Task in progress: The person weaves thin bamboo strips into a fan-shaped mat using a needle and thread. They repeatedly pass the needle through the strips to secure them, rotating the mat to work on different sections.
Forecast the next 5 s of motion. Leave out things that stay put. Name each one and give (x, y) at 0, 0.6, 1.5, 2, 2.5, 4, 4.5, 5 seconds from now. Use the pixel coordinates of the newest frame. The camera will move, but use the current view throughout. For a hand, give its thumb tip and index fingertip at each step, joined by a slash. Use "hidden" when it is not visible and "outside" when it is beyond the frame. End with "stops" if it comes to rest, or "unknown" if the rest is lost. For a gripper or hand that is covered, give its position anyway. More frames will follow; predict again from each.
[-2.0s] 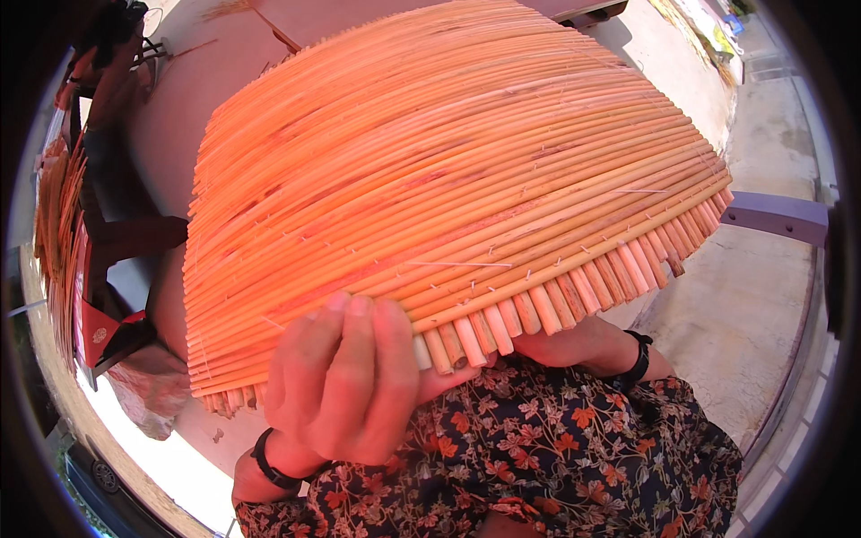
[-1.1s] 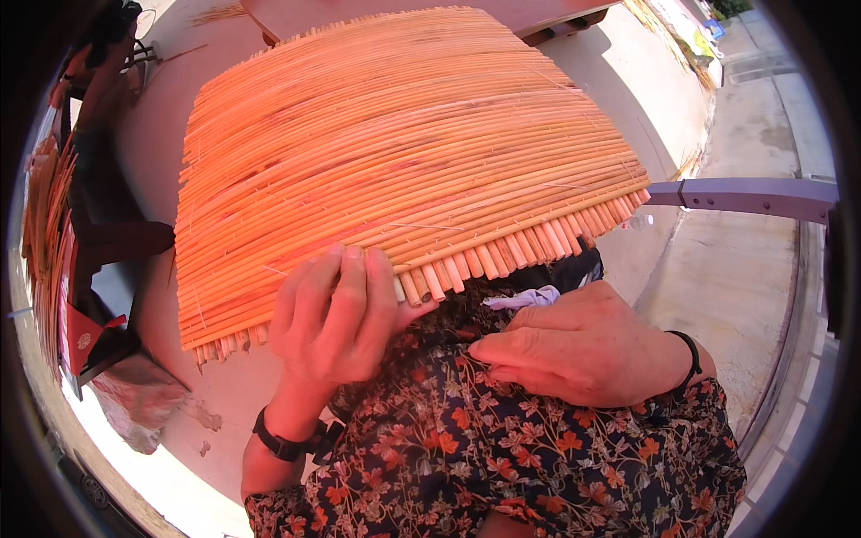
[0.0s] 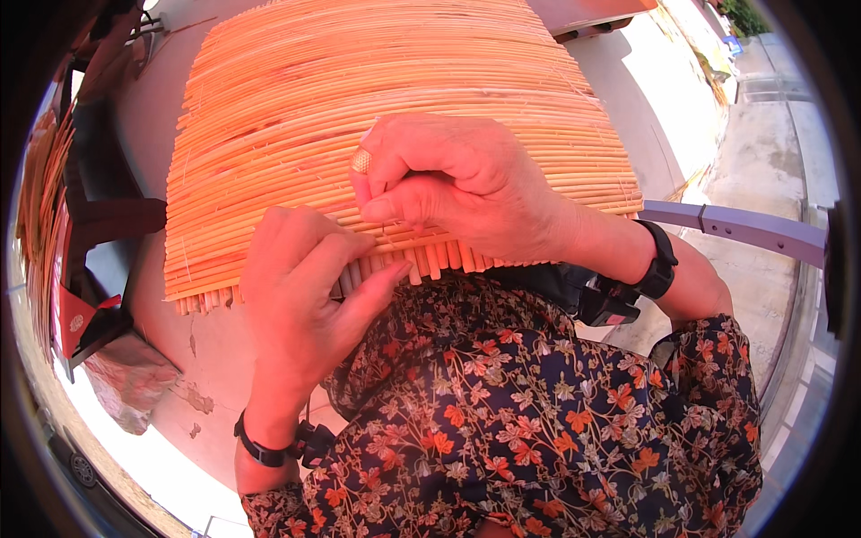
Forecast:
bamboo strip mat: (390, 105) (378, 108) (374, 121) (374, 130) hidden outside outside hidden
sewing needle with white thread: (381, 229) (406, 122) (433, 70) (433, 208) (415, 218) outside hidden hidden
left hand: (386, 271)/(364, 248) (393, 234)/(380, 228) (343, 265)/(344, 224) (336, 251)/(347, 216) unknown
right hand: (378, 229)/(381, 216) (396, 127)/(394, 142) (441, 89)/(428, 99) (475, 215)/(459, 205) (474, 225)/(430, 213) outside unknown

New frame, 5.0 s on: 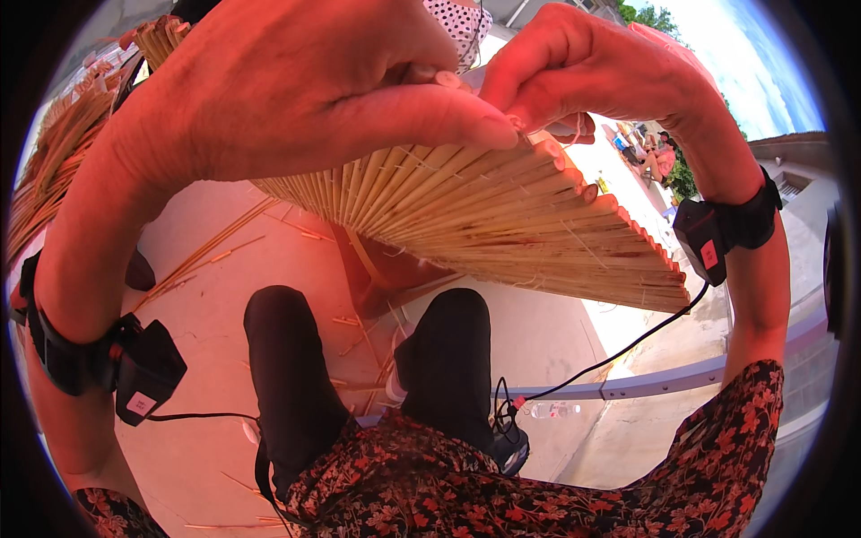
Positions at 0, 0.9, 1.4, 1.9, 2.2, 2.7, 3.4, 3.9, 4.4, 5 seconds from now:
bamboo strip mat: (457, 208) (409, 271) (299, 331) (338, 331) (290, 354) (332, 352) (354, 218) (378, 213) (378, 292) (445, 343)
sewing needle with white thread: hidden (446, 270) (375, 424) (401, 428) (353, 413) (362, 351) hidden hidden hidden hidden
left hand: (465, 152)/(335, 112) (375, 341)/(307, 207) (290, 417)/(277, 371) (300, 434)/(283, 383) (318, 450)/(266, 367) (321, 405)/(266, 291) (413, 174)/(291, 139) (394, 164)/(302, 127) (386, 366)/(319, 296) (449, 437)/(391, 389)
right hand: (512, 131)/(494, 137) (479, 261)/(464, 254) (433, 386)/(448, 393) (444, 394)/(441, 404) (379, 399)/(368, 418) (374, 341)/(365, 332) (442, 132)/(442, 140) (409, 126)/(385, 129) (601, 397)/(558, 358) (423, 420)/(409, 396)

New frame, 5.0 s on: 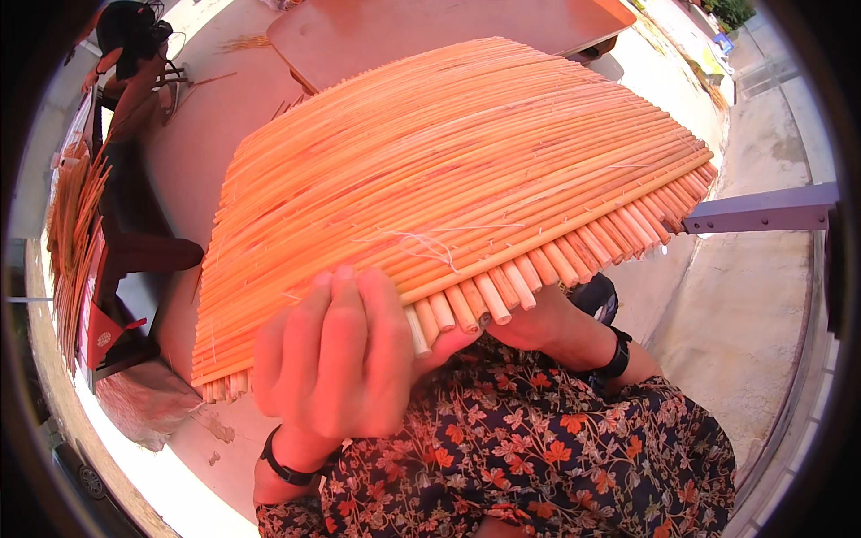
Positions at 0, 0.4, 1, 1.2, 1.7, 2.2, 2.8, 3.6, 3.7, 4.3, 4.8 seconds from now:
bamboo strip mat: (430, 182) (448, 179) (455, 170) (454, 173) (456, 171) (454, 153) (412, 40) outside outside outside outside
sewing needle with white thread: hidden hidden hidden hidden hidden hidden (470, 172) (318, 67) (308, 50) (282, 3) (257, 1)
left hand: (464, 323)/(363, 269) (455, 324)/(357, 276) (453, 327)/(354, 263) (459, 328)/(359, 263) (457, 324)/(352, 271) (448, 320)/(342, 258) (293, 158)/(245, 157) (179, 28)/(166, 65) (174, 29)/(165, 64) (191, 7)/(182, 53) (191, 25)/(193, 72)
right hand: (451, 294)/(432, 263) (465, 314)/(453, 280) (457, 300)/(447, 310) (447, 306)/(441, 299) (476, 276)/(444, 246) (505, 245)/(460, 266) (500, 166)/(484, 170) (357, 62)/(342, 86) (337, 46)/(339, 34) (258, 28)/(263, 32) (255, 19)/(229, 41)

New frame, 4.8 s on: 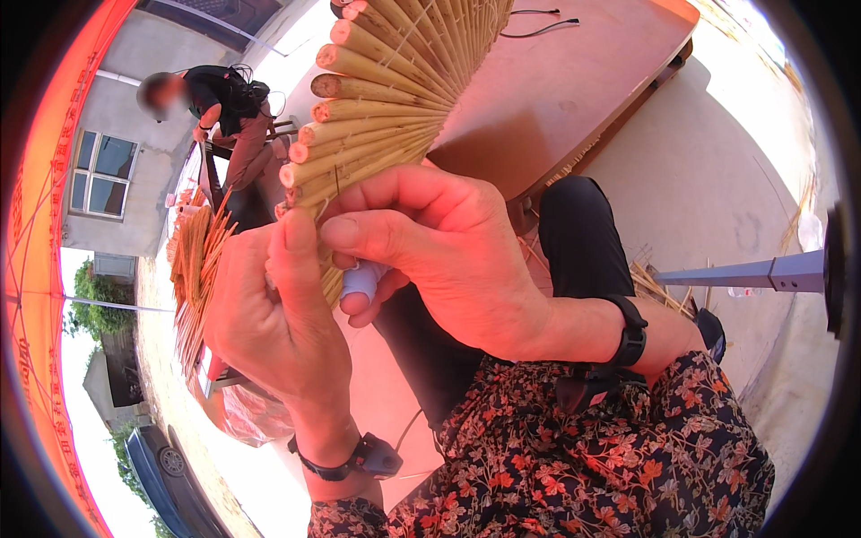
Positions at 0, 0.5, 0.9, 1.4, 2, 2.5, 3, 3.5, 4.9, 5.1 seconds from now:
bamboo strip mat: (397, 87) (422, 84) (433, 84) (400, 113) (382, 112) (418, 96) (422, 87) (423, 88) (518, 147) (559, 213)
sewing needle with white thread: (336, 188) (373, 181) (378, 202) (466, 219) (351, 202) (368, 181) (387, 153) (375, 146) hidden hidden
left hand: (292, 210)/(307, 229) (312, 215)/(319, 228) (321, 215)/(320, 232) (286, 222)/(292, 242) (281, 197)/(284, 225) (314, 201)/(298, 179) (307, 155)/(298, 178) (307, 161)/(301, 181) (437, 290)/(397, 271) (515, 352)/(459, 317)
right hand: (341, 217)/(328, 220) (363, 204)/(353, 213) (367, 231)/(365, 241) (454, 241)/(448, 246) (376, 227)/(403, 220) (391, 208)/(401, 203) (426, 167)/(389, 155) (426, 175)/(396, 159) (494, 296)/(479, 279) (553, 335)/(532, 321)

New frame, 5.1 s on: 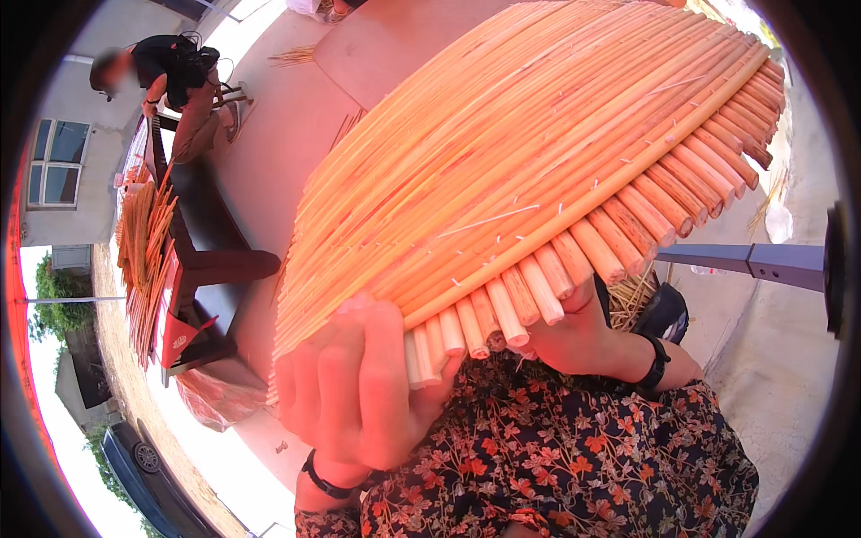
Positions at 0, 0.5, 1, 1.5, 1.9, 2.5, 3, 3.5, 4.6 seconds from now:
bamboo strip mat: (504, 168) (459, 216) (472, 213) (474, 227) (467, 237) (495, 222) (479, 214) (467, 217) (464, 189)
left hand: (449, 341)/(377, 298) (403, 351)/(396, 324) (422, 355)/(415, 320) (430, 352)/(427, 325) (431, 360)/(428, 335) (458, 341)/(456, 316) (461, 331)/(450, 303) (461, 333)/(446, 303) (479, 273)/(470, 265)
right hand: (497, 318)/(471, 300) (515, 353)/(494, 320) (517, 338)/(500, 308) (518, 341)/(502, 308) (507, 370)/(491, 333) (520, 358)/(507, 340) (532, 318)/(508, 283) (518, 329)/(507, 302) (502, 231)/(494, 218)

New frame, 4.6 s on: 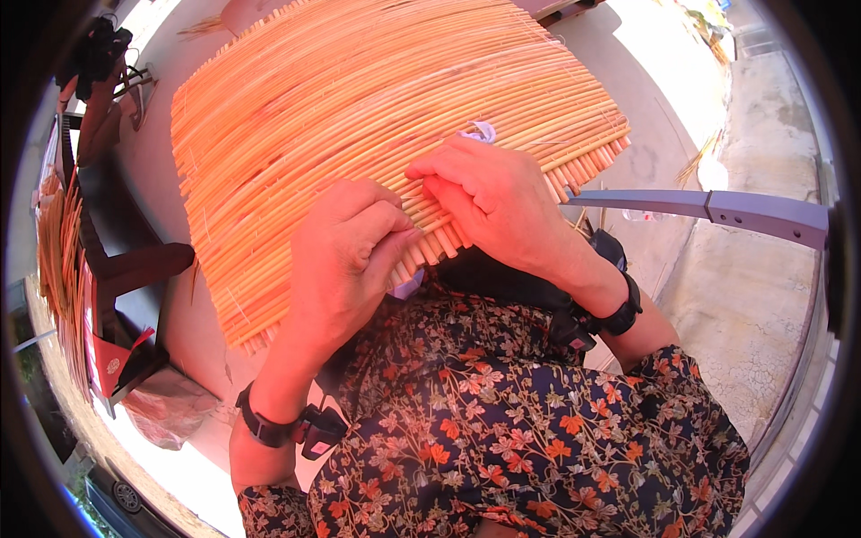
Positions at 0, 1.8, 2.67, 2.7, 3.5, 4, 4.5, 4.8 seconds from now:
bamboo strip mat: (383, 134) (364, 134) (363, 132) (362, 133) (352, 150) (339, 158) stops
sewing needle with white thread: (414, 226) (377, 187) (385, 151) (387, 149) (414, 232) (401, 229) (379, 212) (360, 199)
left hand: (409, 235)/(398, 227) (374, 220)/(367, 212) (397, 242)/(390, 206) (391, 256)/(381, 216) (341, 261)/(346, 234) (337, 263)/(343, 235) (339, 267)/(346, 236) (341, 268)/(347, 239)
right hand: (433, 182)/(423, 167) (398, 204)/(396, 208) (398, 169)/(394, 173) (399, 169)/(394, 173) (449, 236)/(429, 229) (456, 234)/(411, 229) (441, 238)/(434, 235) (398, 247)/(418, 233)

